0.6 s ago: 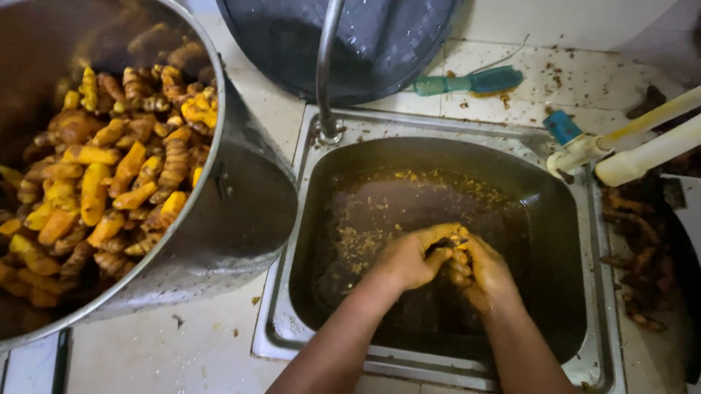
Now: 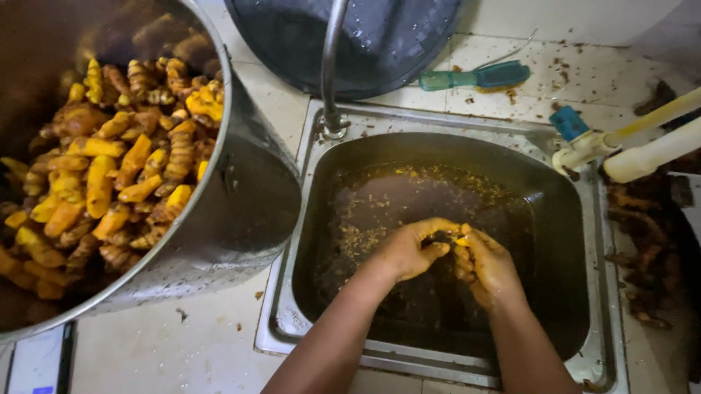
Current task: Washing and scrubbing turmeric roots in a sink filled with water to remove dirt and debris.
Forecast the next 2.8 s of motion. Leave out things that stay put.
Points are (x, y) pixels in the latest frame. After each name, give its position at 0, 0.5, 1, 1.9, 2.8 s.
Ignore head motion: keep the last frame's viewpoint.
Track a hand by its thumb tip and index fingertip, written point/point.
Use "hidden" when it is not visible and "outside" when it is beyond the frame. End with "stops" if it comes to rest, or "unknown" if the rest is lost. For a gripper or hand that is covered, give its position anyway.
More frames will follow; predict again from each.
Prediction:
small yellow turmeric root: (461, 241) (459, 232) (453, 231) (447, 228) (457, 243)
left hand: (450, 245)/(458, 228) (439, 234)/(449, 219) (438, 243)/(450, 222) (437, 232)/(443, 218) (416, 224)/(405, 222)
right hand: (465, 229)/(460, 234) (468, 229)/(459, 232) (462, 236)/(456, 227) (446, 234)/(450, 226) (452, 249)/(460, 250)

